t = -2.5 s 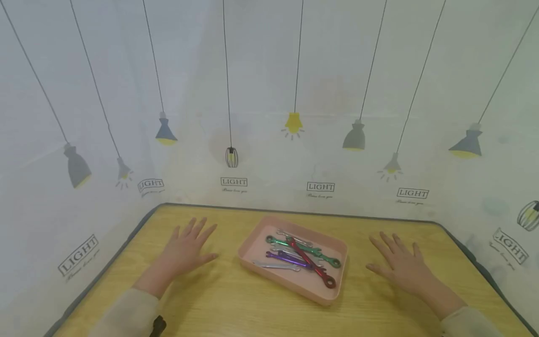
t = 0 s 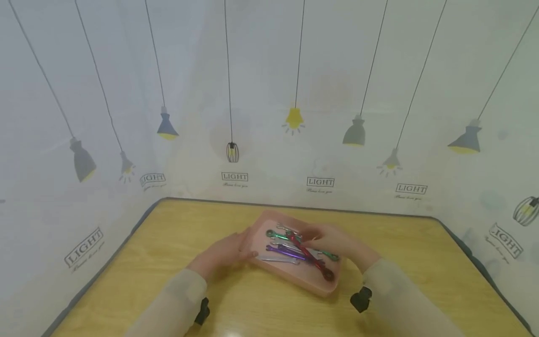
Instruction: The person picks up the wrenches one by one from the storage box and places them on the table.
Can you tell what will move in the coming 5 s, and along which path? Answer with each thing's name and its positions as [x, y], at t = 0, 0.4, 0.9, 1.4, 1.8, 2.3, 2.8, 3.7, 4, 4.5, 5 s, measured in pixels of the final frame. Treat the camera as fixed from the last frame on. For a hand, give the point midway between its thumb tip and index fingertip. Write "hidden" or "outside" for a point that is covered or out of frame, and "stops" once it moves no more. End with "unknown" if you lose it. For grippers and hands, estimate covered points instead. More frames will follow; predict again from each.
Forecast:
purple wrench: [291, 254] [291, 254] [291, 254] [291, 254] [288, 252] [289, 249] [295, 243] [320, 232] [334, 232] [350, 232] [356, 239]
right hand: [298, 236] [290, 234] [286, 232] [286, 246] [282, 247] [281, 245] [288, 240] [313, 227] [326, 227] [342, 225] [349, 233]

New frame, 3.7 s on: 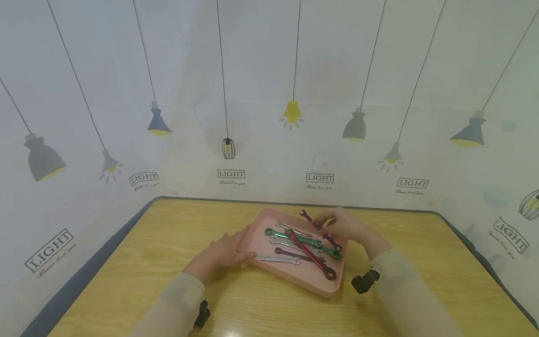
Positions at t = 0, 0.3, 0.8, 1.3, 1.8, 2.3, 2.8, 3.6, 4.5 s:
purple wrench: [321, 230] [335, 231] [351, 230] [358, 237] stops
right hand: [313, 225] [327, 225] [343, 223] [350, 230] [352, 231] [355, 230] [350, 224] [314, 226] [302, 242]

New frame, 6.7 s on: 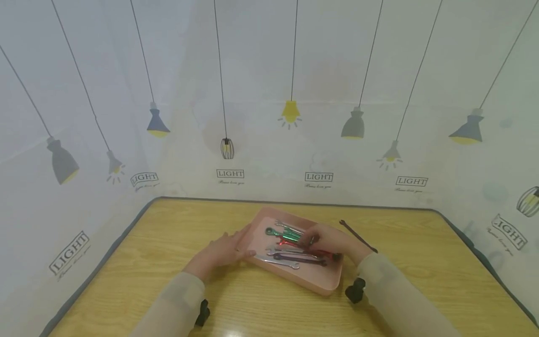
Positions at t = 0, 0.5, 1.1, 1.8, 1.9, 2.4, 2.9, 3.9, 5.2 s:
red wrench: [309, 249] [311, 236] [334, 229] [358, 231] [361, 233] [372, 235] stops
right hand: [302, 243] [308, 230] [327, 225] [351, 225] [354, 226] [363, 228] [364, 227] [364, 226] [315, 233]

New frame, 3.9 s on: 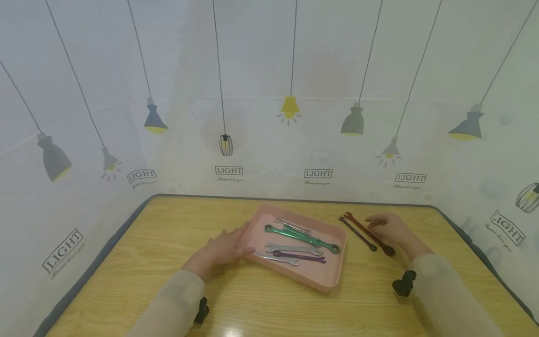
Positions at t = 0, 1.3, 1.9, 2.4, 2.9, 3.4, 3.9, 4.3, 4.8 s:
green wrench: [292, 235] [292, 235] [292, 235] [292, 235] [292, 236] [295, 233] [297, 235] [303, 224] [328, 216]
right hand: [363, 223] [314, 230] [301, 233] [296, 233] [296, 235] [297, 233] [299, 233] [307, 224] [328, 218]

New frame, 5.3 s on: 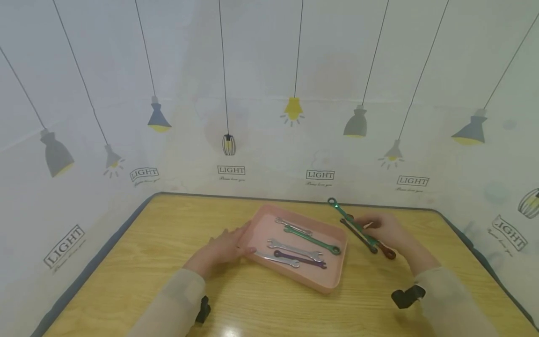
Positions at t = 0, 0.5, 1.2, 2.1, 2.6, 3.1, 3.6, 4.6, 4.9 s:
green wrench: [354, 223] [373, 228] [385, 234] [378, 233] stops
right hand: [353, 223] [371, 227] [384, 231] [380, 231] [377, 226] [356, 223] [325, 225] [295, 244] [293, 246]

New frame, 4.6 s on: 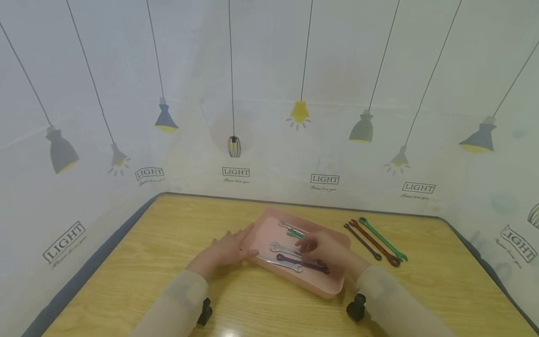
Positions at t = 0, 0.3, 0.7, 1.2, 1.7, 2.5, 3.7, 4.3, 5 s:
silver wrench: [297, 254] [297, 254] [297, 255] [298, 258] [300, 257] [316, 246] [366, 249] [384, 242] [393, 236]
right hand: [298, 248] [296, 249] [297, 252] [297, 255] [300, 254] [319, 245] [366, 246] [381, 239] [387, 231]

